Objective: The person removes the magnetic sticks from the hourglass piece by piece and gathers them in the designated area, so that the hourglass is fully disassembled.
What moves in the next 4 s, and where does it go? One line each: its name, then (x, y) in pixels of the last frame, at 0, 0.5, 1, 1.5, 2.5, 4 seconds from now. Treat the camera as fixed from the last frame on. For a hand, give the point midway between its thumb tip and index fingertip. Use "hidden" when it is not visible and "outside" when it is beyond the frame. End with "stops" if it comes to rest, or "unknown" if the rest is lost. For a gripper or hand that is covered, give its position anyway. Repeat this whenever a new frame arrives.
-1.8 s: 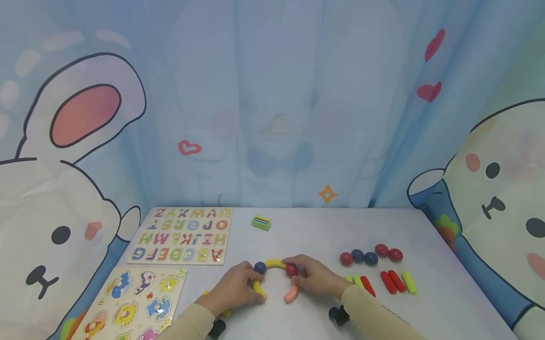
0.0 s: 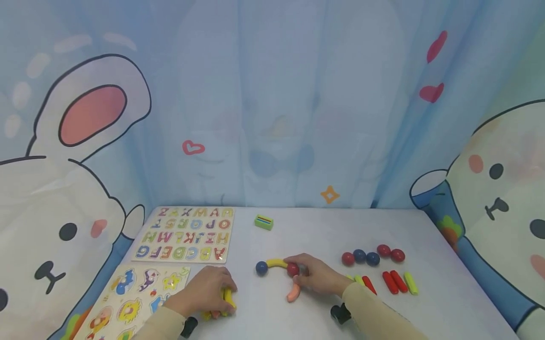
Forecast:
yellow curved magnetic stick: (277, 263) (277, 263) (275, 266) (268, 269) (264, 285) (263, 285)
blue magnetic ball: (261, 268) (261, 268) (259, 276) (265, 291) (275, 296) (276, 297)
red magnetic ball: (293, 270) (293, 269) (291, 270) (280, 263) (268, 264) (266, 265)
pink curved magnetic stick: (295, 292) (295, 291) (296, 286) (294, 271) (285, 265) (283, 266)
left hand: (254, 298) (282, 270) (283, 278) (279, 280) (286, 291) (286, 285)
right hand: (303, 268) (305, 267) (310, 272) (311, 259) (290, 292) (289, 295)

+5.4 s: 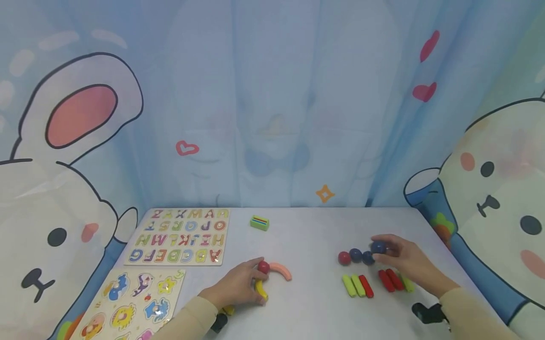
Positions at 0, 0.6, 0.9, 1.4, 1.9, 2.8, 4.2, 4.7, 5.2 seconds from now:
yellow curved magnetic stick: (260, 289) (260, 288) (259, 288) (259, 288) (260, 290) (259, 285) (233, 290) (230, 303) (230, 303)
blue magnetic ball: (378, 247) (407, 258) stops
red magnetic ball: (263, 267) (264, 268) (264, 267) (264, 268) (265, 269) (265, 267) (265, 269) (265, 270) (263, 285)
left hand: (283, 288) (283, 288) (283, 288) (282, 289) (283, 290) (283, 283) (258, 289) (271, 274) (281, 281)
right hand: (381, 246) (414, 255) stops

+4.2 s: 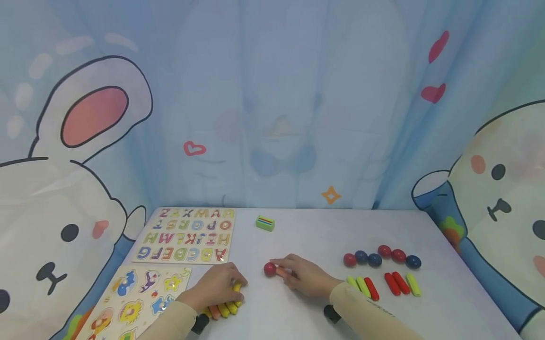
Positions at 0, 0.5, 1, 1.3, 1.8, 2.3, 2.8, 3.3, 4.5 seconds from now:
yellow curved magnetic stick: (238, 289) (235, 305) stops
red magnetic ball: (270, 269) (270, 270) (268, 285) (272, 292) (281, 292) stops
pink curved magnetic stick: (284, 272) (284, 274) (283, 275) (279, 274) (275, 275) (272, 277) stops
left hand: (262, 289) (275, 274) (286, 282) (288, 286) stops
right hand: (292, 267) (298, 267) (304, 266) (301, 262) (300, 278) (295, 286) stops

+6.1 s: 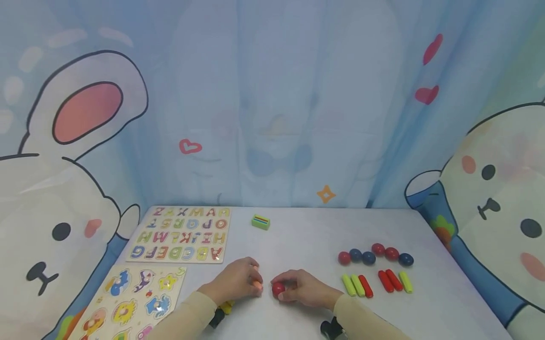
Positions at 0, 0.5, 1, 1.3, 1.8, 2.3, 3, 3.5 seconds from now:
red magnetic ball: (278, 289) (278, 289) (281, 288) (310, 265) (389, 239) (403, 250) (422, 265) (421, 264)
pink curved magnetic stick: (256, 281) (235, 291) stops
left hand: (278, 286) (257, 291) stops
right hand: (290, 286) (290, 286) (294, 283) (320, 262) (395, 236) unknown

